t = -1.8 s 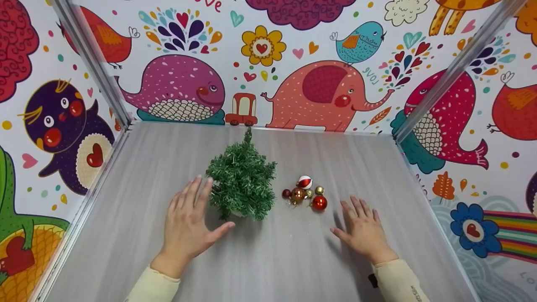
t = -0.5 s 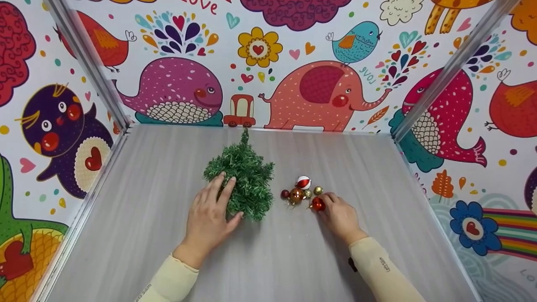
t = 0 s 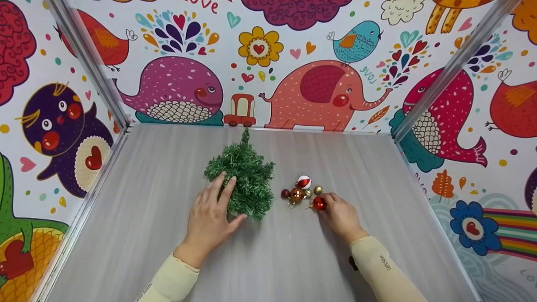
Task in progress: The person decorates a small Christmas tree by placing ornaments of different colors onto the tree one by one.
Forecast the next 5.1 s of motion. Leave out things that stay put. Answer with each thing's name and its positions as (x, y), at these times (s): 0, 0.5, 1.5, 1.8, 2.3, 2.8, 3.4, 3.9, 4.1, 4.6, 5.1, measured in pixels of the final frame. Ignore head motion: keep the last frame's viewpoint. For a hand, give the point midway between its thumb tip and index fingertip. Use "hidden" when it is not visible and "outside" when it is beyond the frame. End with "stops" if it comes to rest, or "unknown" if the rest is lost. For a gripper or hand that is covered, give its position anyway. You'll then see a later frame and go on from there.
large shiny red ball ornament: (319, 204) (320, 204) (315, 205) (309, 207) (297, 210) (290, 212) (281, 216) (277, 218) (277, 218) (276, 219) (274, 222)
left hand: (240, 201) (239, 201) (239, 201) (239, 202) (239, 202) (239, 205) (241, 206) (248, 214) (255, 220) (259, 224) (253, 223)
right hand: (320, 208) (321, 208) (317, 210) (310, 212) (299, 214) (292, 217) (283, 221) (279, 223) (279, 222) (278, 223) (277, 227)

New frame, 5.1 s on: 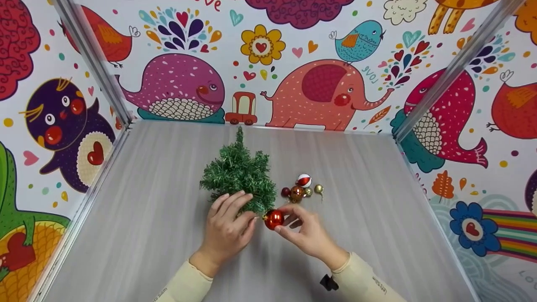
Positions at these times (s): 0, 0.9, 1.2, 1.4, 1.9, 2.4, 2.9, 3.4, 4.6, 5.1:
large shiny red ball ornament: (274, 219) (254, 230) (246, 231) (253, 229) (251, 225) (244, 225) (243, 222) (243, 221) stops
left hand: (253, 220) (249, 220) (248, 219) (248, 220) (240, 221) (237, 219) (235, 214) (234, 210) stops
right hand: (276, 224) (265, 226) (253, 226) (251, 226) (252, 224) (250, 220) (250, 215) (249, 212) (252, 209) (253, 208)

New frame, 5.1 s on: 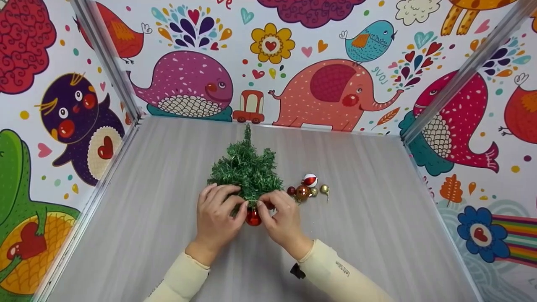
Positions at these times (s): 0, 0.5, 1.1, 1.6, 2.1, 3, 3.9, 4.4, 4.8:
right hand: (259, 206) (259, 206) (258, 208) (258, 211) (259, 212) (265, 214) (313, 209) (327, 196) (327, 193)

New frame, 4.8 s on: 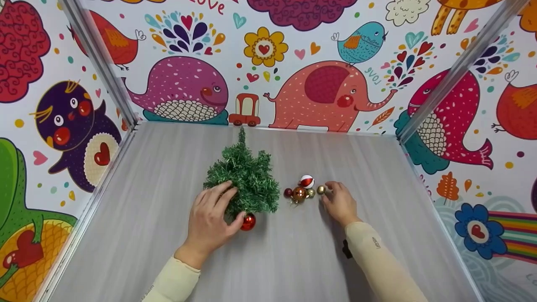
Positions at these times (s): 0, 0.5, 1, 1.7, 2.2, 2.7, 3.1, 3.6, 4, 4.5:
left hand: (240, 204) (239, 204) (238, 203) (233, 201) (227, 201) (222, 200) (220, 201) (218, 201) (216, 203) (210, 201)

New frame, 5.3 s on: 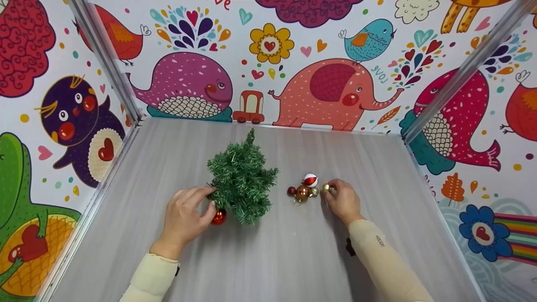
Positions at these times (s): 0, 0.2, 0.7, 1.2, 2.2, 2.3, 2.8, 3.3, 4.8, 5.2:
small gold ball ornament: (326, 188) (323, 186) (297, 195) (275, 204) (267, 208) (266, 208) (265, 208) (264, 209) (251, 232) (255, 232)
left hand: (214, 199) (214, 199) (214, 200) (216, 200) (221, 201) (224, 202) (259, 227) (259, 224) (250, 223) (251, 224)
right hand: (327, 192) (323, 192) (296, 199) (275, 207) (266, 214) (266, 212) (264, 213) (264, 214) (263, 223) (258, 225)

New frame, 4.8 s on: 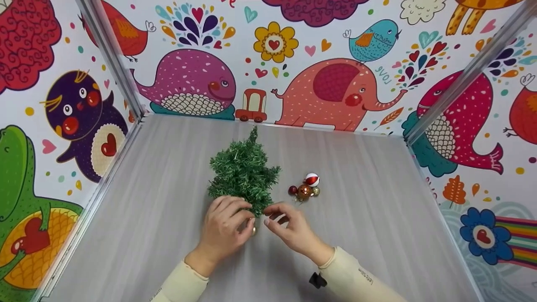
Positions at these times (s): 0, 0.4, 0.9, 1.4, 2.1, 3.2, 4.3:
left hand: (251, 220) (252, 221) (253, 224) (243, 228) (244, 219) stops
right hand: (264, 221) (259, 223) (258, 227) (257, 230) (258, 224) stops

